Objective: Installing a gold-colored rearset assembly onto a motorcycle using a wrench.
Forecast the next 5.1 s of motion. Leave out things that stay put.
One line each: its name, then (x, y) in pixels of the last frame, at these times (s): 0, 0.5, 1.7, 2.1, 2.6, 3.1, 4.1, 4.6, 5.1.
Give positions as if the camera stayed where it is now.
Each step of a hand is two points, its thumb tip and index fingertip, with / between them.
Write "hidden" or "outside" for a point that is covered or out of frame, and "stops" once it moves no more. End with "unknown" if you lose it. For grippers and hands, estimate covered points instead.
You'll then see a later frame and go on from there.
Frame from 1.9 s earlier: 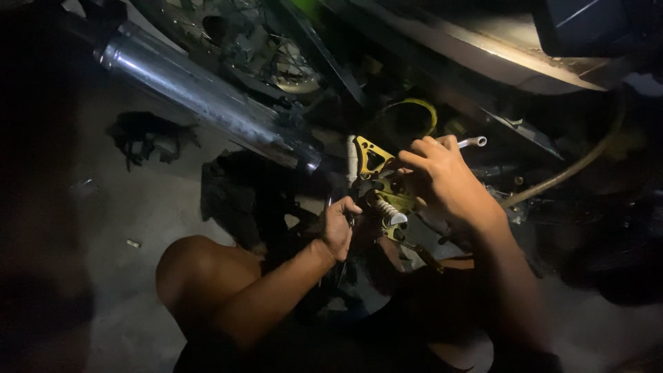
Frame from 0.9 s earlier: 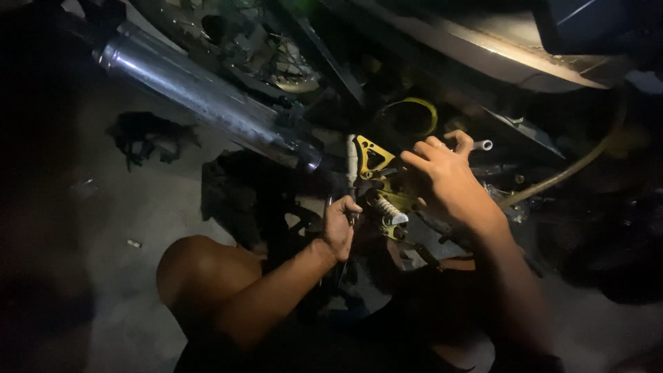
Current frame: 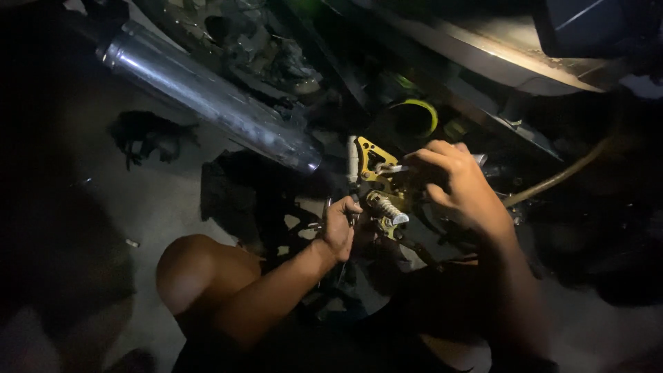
silver ring wrench: (431, 164) (430, 161) (413, 196) (433, 160) (413, 194) (431, 159) (425, 161) (410, 198) (426, 162)
left hand: (358, 209)/(359, 205) (362, 205)/(354, 209) (374, 204)/(362, 209) (363, 207)/(353, 212) (366, 204)/(352, 210) (361, 207)/(349, 212) stops
right hand: (428, 189)/(415, 157) (420, 198)/(403, 145) (407, 207)/(393, 171) (426, 192)/(415, 151) (411, 212)/(399, 165) (414, 183)/(411, 157) (404, 188)/(404, 165) (404, 203)/(396, 176) (410, 189)/(405, 156)

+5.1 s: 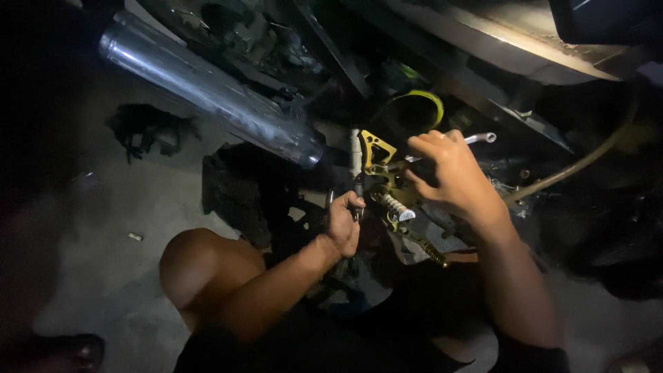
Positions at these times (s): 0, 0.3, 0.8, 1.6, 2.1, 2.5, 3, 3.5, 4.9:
silver ring wrench: (433, 152) (435, 164) (433, 159) (408, 195) (434, 144) (407, 197) (435, 145) (410, 190) (439, 149)
left hand: (363, 202)/(355, 201) (366, 200)/(367, 197) (364, 199)/(363, 196) (373, 197)/(359, 201) (362, 201)/(365, 195) (368, 200)/(373, 191) (365, 202)/(365, 200) (369, 202)/(373, 197) (361, 200)/(357, 200)
right hand: (416, 181)/(412, 147) (420, 195)/(407, 153) (418, 173)/(416, 164) (402, 184)/(403, 184) (417, 178)/(410, 145) (399, 194)/(399, 176) (401, 168)/(414, 157) (404, 183)/(401, 180) (423, 178)/(417, 148)

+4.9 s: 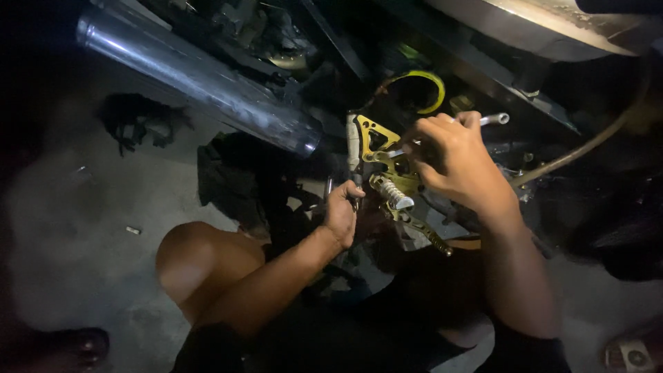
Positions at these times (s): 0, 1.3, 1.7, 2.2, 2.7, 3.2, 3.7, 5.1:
silver ring wrench: (439, 138) (437, 137) (415, 177) (435, 131) (422, 152) (436, 127) (418, 175) (438, 127)
left hand: (358, 191)/(354, 191) (359, 193)/(369, 181) (363, 193)/(373, 179) (362, 190)/(371, 181) stops
right hand: (423, 168)/(416, 136) (408, 160)/(409, 144) (398, 167)/(401, 168) (400, 157)/(407, 145) (412, 152)/(408, 149) (407, 153)/(410, 145) (404, 165)/(406, 167) (400, 155)/(409, 140)

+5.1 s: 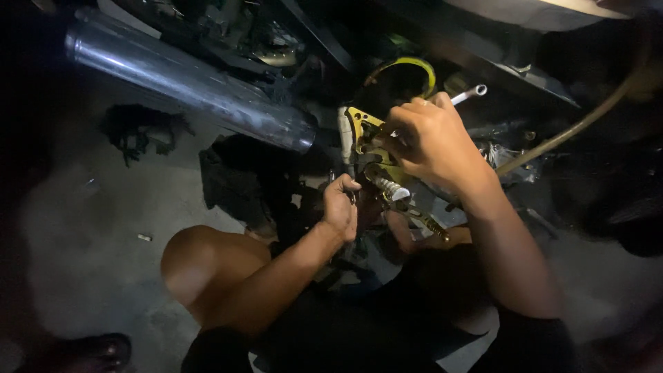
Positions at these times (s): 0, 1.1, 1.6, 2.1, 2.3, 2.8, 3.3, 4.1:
silver ring wrench: (424, 118) (426, 119) (405, 167) (423, 124) (409, 162) (429, 132) (405, 169) (418, 106)
left hand: (358, 183)/(362, 180) (355, 185)/(366, 176) (360, 185)/(368, 175) (357, 184)/(364, 177) (354, 186)/(362, 175) (357, 186)/(366, 178) (360, 183)/(363, 178) (356, 175)/(379, 162)
right hand: (387, 149)/(395, 133) (393, 148)/(395, 139) (390, 163)/(386, 151) (390, 148)/(388, 143) (399, 176)/(389, 144) (399, 148)/(381, 144) (399, 169)/(378, 160) (379, 160)/(381, 156)

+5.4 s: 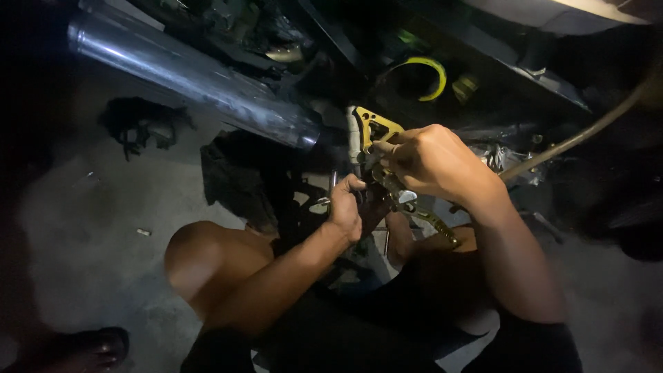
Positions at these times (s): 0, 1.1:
silver ring wrench: (416, 166) (437, 115)
right hand: (393, 170)/(408, 173) (386, 152)/(399, 159)

